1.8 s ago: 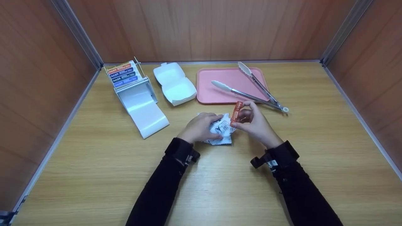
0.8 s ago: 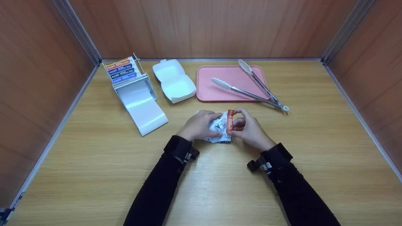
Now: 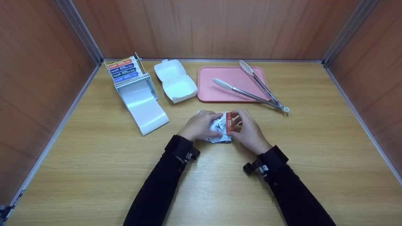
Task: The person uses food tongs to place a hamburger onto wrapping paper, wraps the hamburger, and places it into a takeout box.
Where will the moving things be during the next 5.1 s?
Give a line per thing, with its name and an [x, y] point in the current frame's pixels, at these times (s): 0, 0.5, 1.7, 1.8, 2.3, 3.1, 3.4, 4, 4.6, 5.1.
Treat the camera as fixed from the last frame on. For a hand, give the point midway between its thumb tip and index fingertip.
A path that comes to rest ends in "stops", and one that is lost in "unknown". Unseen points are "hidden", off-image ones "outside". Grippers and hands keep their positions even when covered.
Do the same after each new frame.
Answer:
red-orange sticker label: [229, 123] [229, 122] [228, 124] [229, 126] [229, 125] [229, 126] [229, 126] [229, 115] [230, 113] [233, 115]
paper-wrapped hamburger: [219, 127] [219, 127] [219, 127] [219, 127] [218, 127] [219, 128] [217, 127] [221, 124] [228, 124] [234, 126]
left hand: [220, 125] [220, 125] [220, 125] [220, 125] [220, 125] [218, 126] [209, 127] [214, 126] [219, 134] [217, 128]
right hand: [226, 125] [228, 113] [228, 113] [223, 118] [220, 123] [221, 129] [221, 129] [221, 117] [226, 119] [231, 123]

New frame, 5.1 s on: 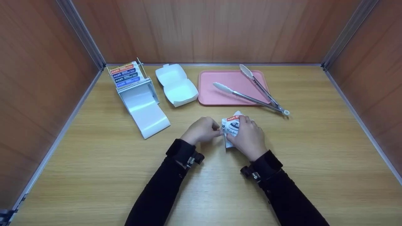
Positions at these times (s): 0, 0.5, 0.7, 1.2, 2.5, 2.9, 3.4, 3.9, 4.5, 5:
red-orange sticker label: [234, 118] [250, 120] [251, 120] [253, 120] [255, 120] [255, 120] [257, 120] [259, 120] [262, 119] [262, 119]
paper-wrapped hamburger: [234, 129] [253, 130] [253, 129] [254, 129] [256, 130] [256, 130] [258, 130] [261, 130] stops
white and green clamshell takeout box: [177, 85] [177, 85] [177, 84] [176, 82] [217, 123] [226, 122] [222, 118] stops
left hand: [218, 131] [177, 103] [177, 101] [181, 99] [209, 157] [207, 155] [220, 153] [267, 143] [260, 135] [267, 139]
right hand: [231, 126] [248, 126] [249, 125] [251, 126] [253, 127] [254, 127] [257, 122] [269, 126] [269, 134] [269, 135]

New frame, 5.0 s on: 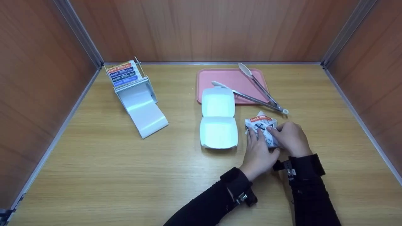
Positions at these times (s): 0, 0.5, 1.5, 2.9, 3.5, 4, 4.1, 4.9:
red-orange sticker label: [261, 118] [261, 111] [217, 110] [220, 117] stops
paper-wrapped hamburger: [262, 129] [264, 123] [219, 125] [222, 131] stops
left hand: [265, 138] [265, 131] [209, 124] [215, 136] [214, 128] [217, 126] [216, 125] [217, 123]
right hand: [268, 134] [269, 122] [227, 127] [225, 133] [227, 128] [223, 121] [222, 121] [218, 121]

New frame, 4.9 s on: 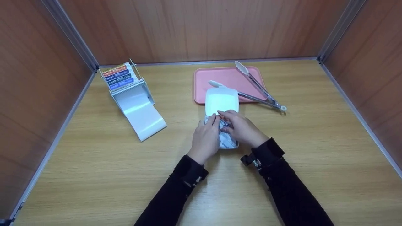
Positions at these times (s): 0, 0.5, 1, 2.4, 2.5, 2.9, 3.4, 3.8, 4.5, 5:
left hand: [216, 122] [217, 122] [216, 123] [220, 126] [220, 126] [217, 125] [212, 130] [212, 135] stops
right hand: [217, 120] [218, 121] [218, 124] [222, 132] [222, 132] [221, 129] [228, 134] [225, 134] [222, 131] [220, 131]

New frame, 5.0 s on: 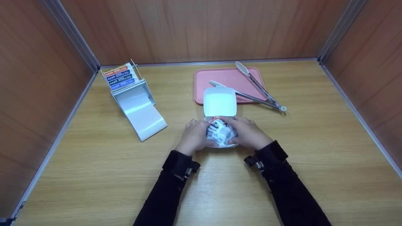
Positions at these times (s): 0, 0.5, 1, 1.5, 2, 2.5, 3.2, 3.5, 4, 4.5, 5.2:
left hand: [212, 136] [207, 137] [205, 139] [203, 134] [204, 136] [203, 134] [203, 131] [196, 106] [194, 102] [193, 98] [203, 113]
right hand: [220, 131] [224, 132] [226, 136] [228, 142] [228, 141] [227, 137] [229, 129] [239, 100] [235, 99] [239, 95] [234, 109]

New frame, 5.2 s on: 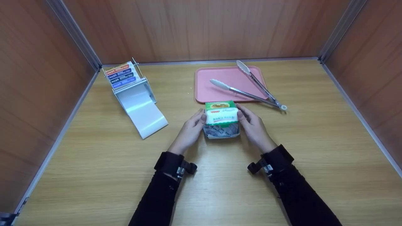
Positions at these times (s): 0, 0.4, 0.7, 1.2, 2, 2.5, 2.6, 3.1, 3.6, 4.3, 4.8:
left hand: [203, 111] [209, 123] [207, 123] [206, 126] [206, 126] [207, 126] [208, 126] [206, 126] [209, 119] stops
right hand: [235, 107] [230, 118] [230, 123] [231, 125] [230, 124] [229, 126] [229, 126] [229, 125] [228, 118] [227, 117] [226, 115]

